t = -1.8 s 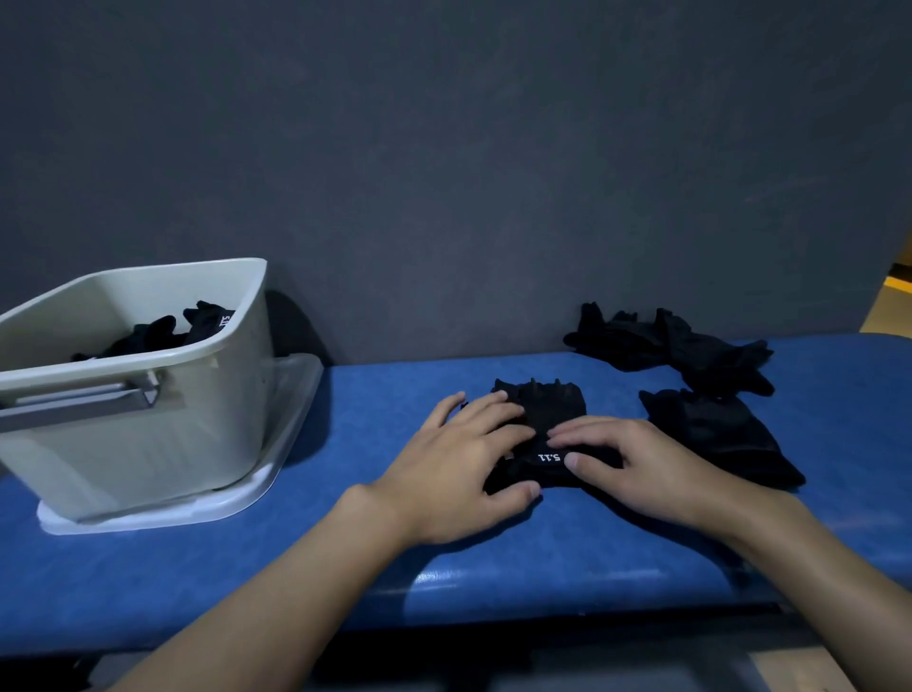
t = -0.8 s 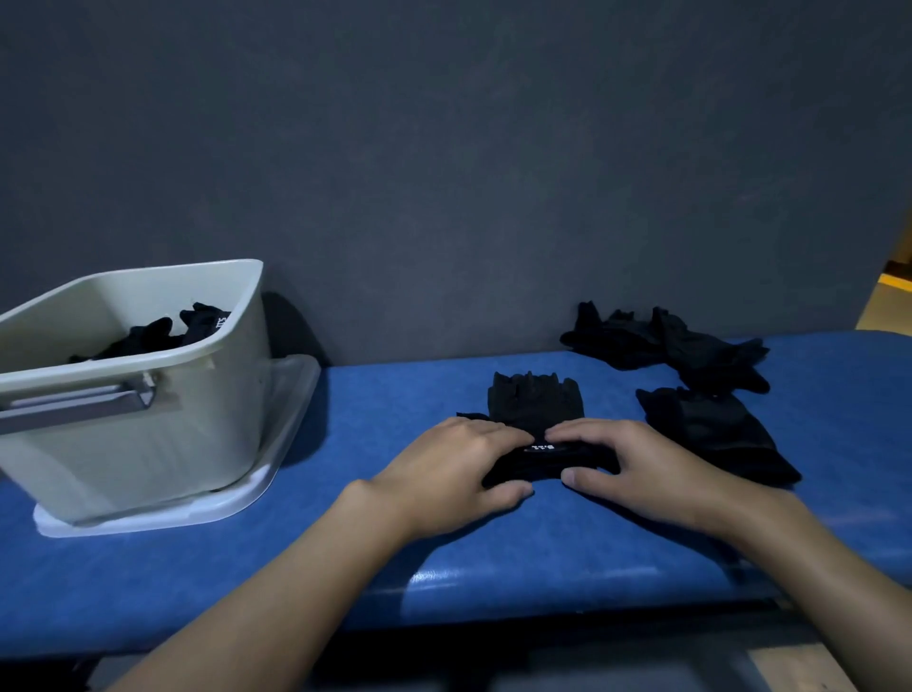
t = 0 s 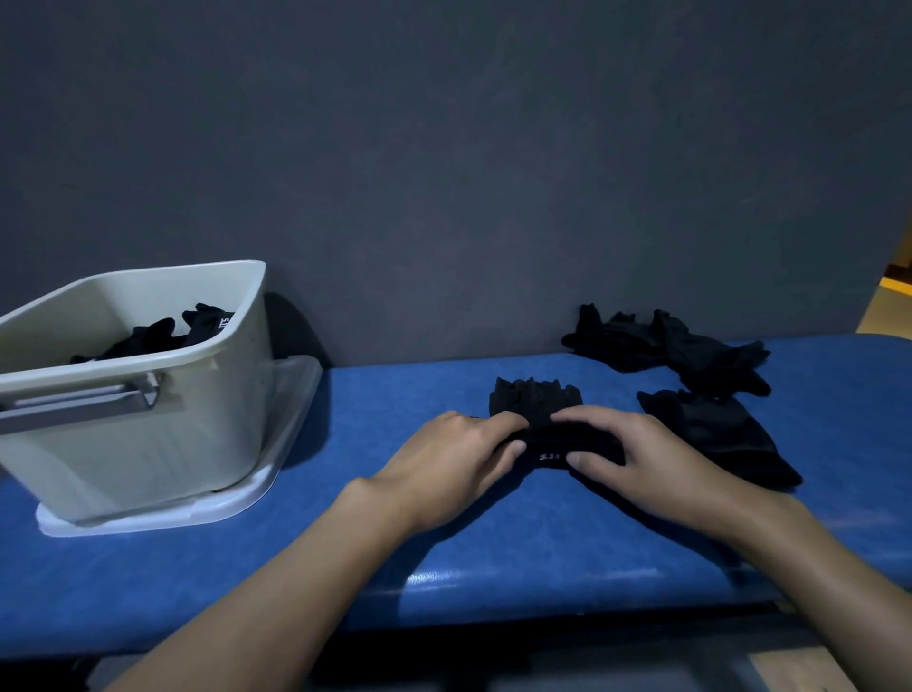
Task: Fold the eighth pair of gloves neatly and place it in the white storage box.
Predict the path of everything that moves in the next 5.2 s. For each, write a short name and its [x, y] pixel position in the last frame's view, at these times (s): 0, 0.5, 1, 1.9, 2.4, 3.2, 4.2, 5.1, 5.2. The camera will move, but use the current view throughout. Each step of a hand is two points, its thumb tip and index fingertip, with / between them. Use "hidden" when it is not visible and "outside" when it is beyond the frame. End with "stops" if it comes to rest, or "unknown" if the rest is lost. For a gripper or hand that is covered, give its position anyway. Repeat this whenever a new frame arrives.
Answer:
pair of black fingerless gloves: [540, 427] [546, 433] [546, 438] [537, 443] [543, 450] [529, 429] [309, 315] [138, 318] [132, 320]
left hand: [520, 440]/[526, 430] [526, 449]/[528, 413] [517, 419]/[515, 395] [516, 420]/[509, 403] [519, 428]/[517, 402] [500, 395]/[472, 366] [331, 271]/[283, 195] [82, 290]/[95, 286] [77, 290]/[99, 287]
right hand: [568, 456]/[546, 419] [569, 432]/[563, 437] [560, 407]/[574, 426] [540, 421]/[553, 394] [540, 437]/[543, 399] [537, 411]/[544, 352] [333, 303]/[344, 234] [163, 296]/[154, 257] [161, 298]/[150, 266]

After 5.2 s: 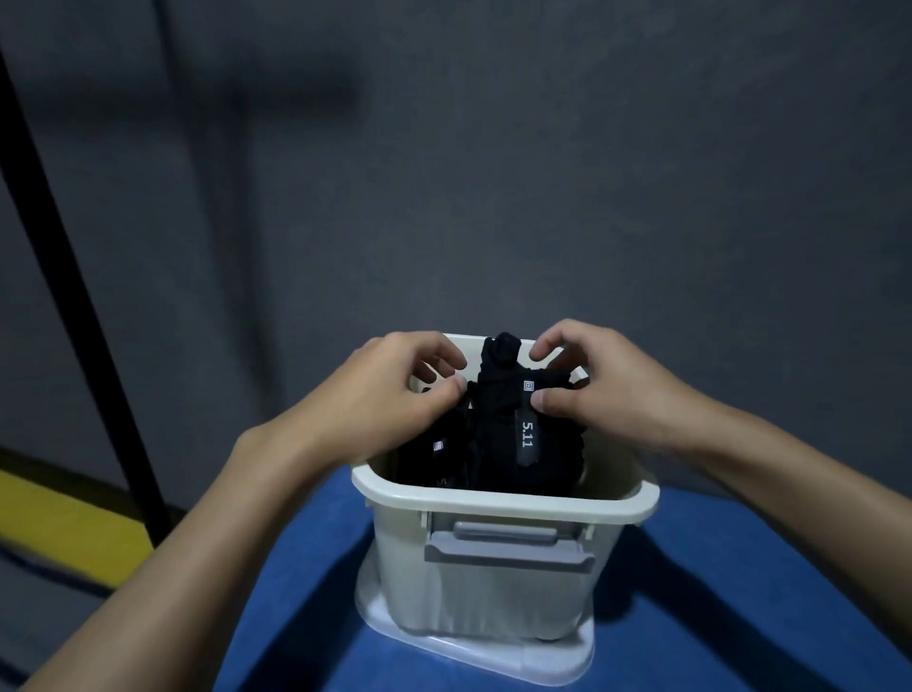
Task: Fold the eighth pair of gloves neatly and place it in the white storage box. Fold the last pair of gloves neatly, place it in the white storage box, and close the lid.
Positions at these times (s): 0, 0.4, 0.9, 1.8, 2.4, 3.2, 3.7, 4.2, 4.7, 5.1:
pair of black fingerless gloves: [524, 428] [528, 438] [533, 452] [534, 467] [571, 470] hidden hidden hidden hidden hidden
left hand: [467, 378]/[468, 372] [495, 419]/[493, 389] [510, 467]/[516, 401] [508, 493]/[497, 442] [681, 386]/[631, 395] outside outside outside outside outside
right hand: [525, 396]/[528, 362] [524, 413]/[536, 406] [529, 439]/[538, 434] [535, 487]/[515, 428] [666, 441]/[666, 427] outside outside outside outside outside

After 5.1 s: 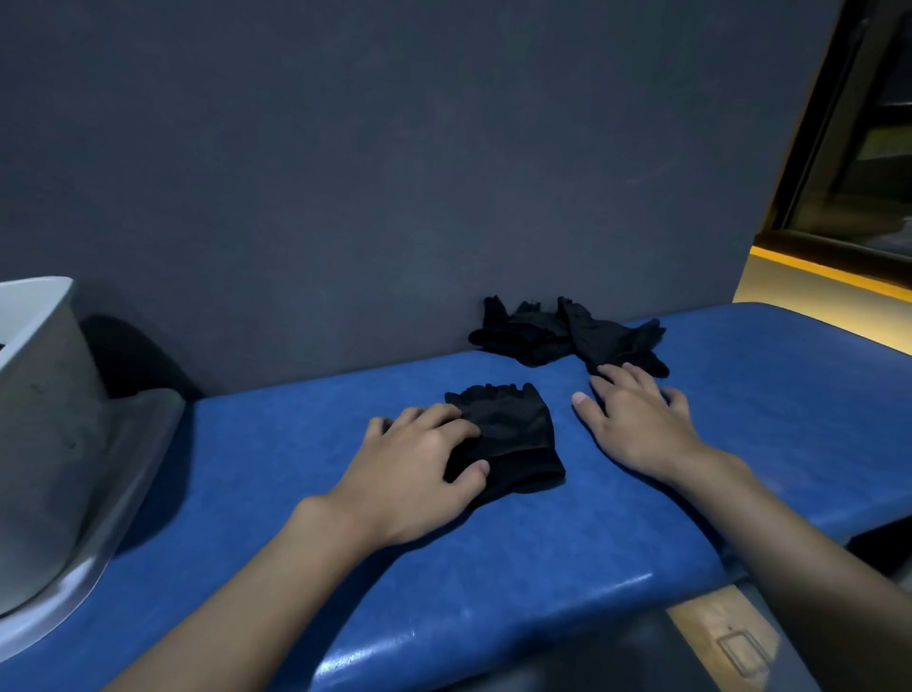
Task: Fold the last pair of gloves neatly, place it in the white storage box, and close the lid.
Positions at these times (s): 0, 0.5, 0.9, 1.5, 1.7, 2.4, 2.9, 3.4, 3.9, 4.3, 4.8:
black fingerless glove, grey palm: [503, 439] [503, 439] [503, 439] [503, 439] [503, 439] [503, 439] [503, 439] [503, 439] [503, 439] [503, 439] [496, 496]
black fingerless glove, 5.11 logo: [614, 342] [612, 358] [613, 357] [534, 369] [522, 379] [525, 416] [532, 390] [498, 420] [496, 426] stops
left hand: [486, 456]/[481, 423] [486, 464]/[479, 429] [488, 459]/[481, 430] [482, 382]/[488, 328] [474, 376]/[489, 348] [510, 451]/[516, 420] [489, 427]/[500, 409] [477, 464]/[479, 439] [483, 483]/[482, 458] [492, 500]/[482, 439] [484, 504]/[491, 454]
right hand: [578, 392]/[588, 389] [577, 407]/[573, 402] [602, 394]/[603, 373] [600, 357]/[568, 328] [592, 362]/[556, 341] [567, 389]/[543, 394] [569, 371]/[553, 345] [524, 418]/[523, 394] [524, 418]/[517, 401] [523, 429]/[512, 405] [525, 483]/[503, 439]

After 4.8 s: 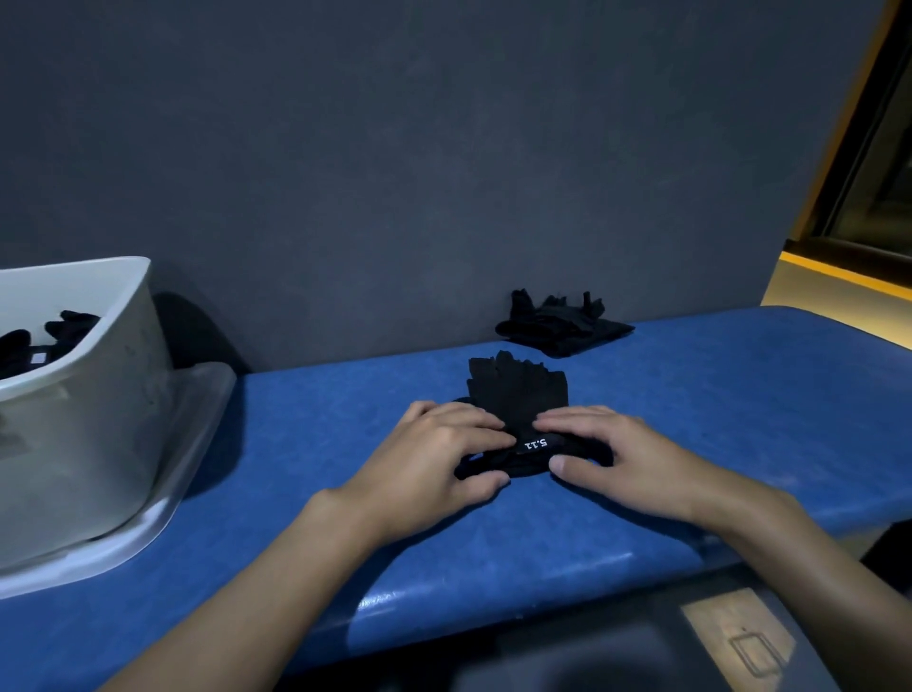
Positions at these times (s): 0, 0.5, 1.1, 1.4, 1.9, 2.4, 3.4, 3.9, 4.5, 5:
black fingerless glove, grey palm: [522, 462] [522, 462] [534, 445] [531, 443] [526, 440] [512, 424] [488, 472] [136, 374] outside outside
black fingerless glove, 5.11 logo: [519, 407] [518, 406] [520, 401] [521, 404] [524, 413] [515, 410] [506, 439] [346, 332] outside outside
left hand: [508, 475]/[516, 432] [515, 481]/[519, 425] [500, 428]/[502, 414] [526, 475]/[524, 403] [502, 421]/[501, 396] [489, 403]/[482, 406] [476, 432]/[477, 420] [274, 320]/[255, 281] outside outside
right hand: [546, 461]/[527, 419] [548, 460]/[526, 420] [553, 462]/[531, 402] [558, 432]/[540, 406] [540, 441]/[536, 387] [527, 412]/[529, 380] [503, 448]/[484, 401] [352, 342]/[347, 279] outside outside

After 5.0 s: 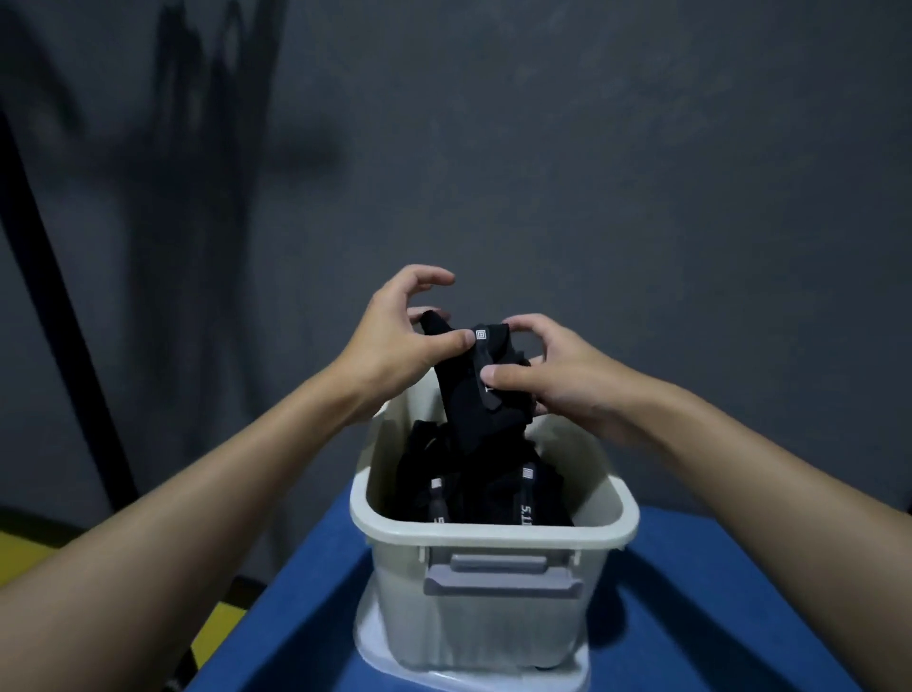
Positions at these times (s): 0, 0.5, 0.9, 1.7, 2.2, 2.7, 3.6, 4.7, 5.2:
black fingerless glove, grey palm: [482, 388] [437, 420] [442, 433] [447, 434] hidden hidden hidden hidden hidden
black fingerless glove, 5.11 logo: [486, 377] [440, 412] [445, 426] [450, 427] hidden hidden hidden hidden hidden
left hand: [474, 335]/[458, 282] [415, 390]/[419, 388] [426, 411]/[429, 397] [433, 399]/[438, 403] [731, 389]/[724, 395] outside outside outside outside
right hand: [480, 372]/[492, 330] [435, 403]/[457, 365] [430, 444]/[426, 411] [433, 442]/[438, 397] [719, 451]/[699, 425] outside outside outside outside

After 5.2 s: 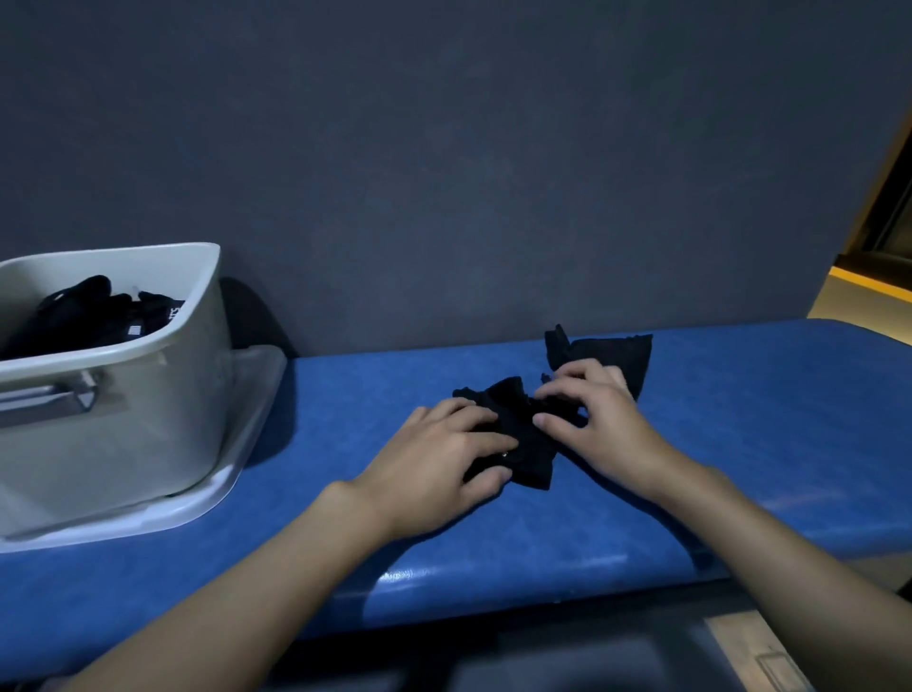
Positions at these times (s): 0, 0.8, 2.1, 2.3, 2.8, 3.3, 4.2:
black fingerless glove, grey palm: [512, 431] [547, 381] [524, 469] [514, 465] [518, 450] stops
black fingerless glove, 5.11 logo: [603, 360] [603, 360] [603, 360] [603, 360] [597, 363] [596, 363] [586, 334]
left hand: [510, 466]/[520, 431] [518, 400]/[531, 379] [527, 463]/[527, 430] [529, 494]/[529, 437] [536, 449]/[530, 417] [533, 457]/[527, 417] [544, 285]/[551, 292]
right hand: [534, 415]/[532, 396] [561, 347]/[548, 363] [548, 403]/[560, 387] [577, 405]/[579, 379] [586, 402]/[584, 373] [577, 403]/[574, 374] [656, 321]/[669, 307]

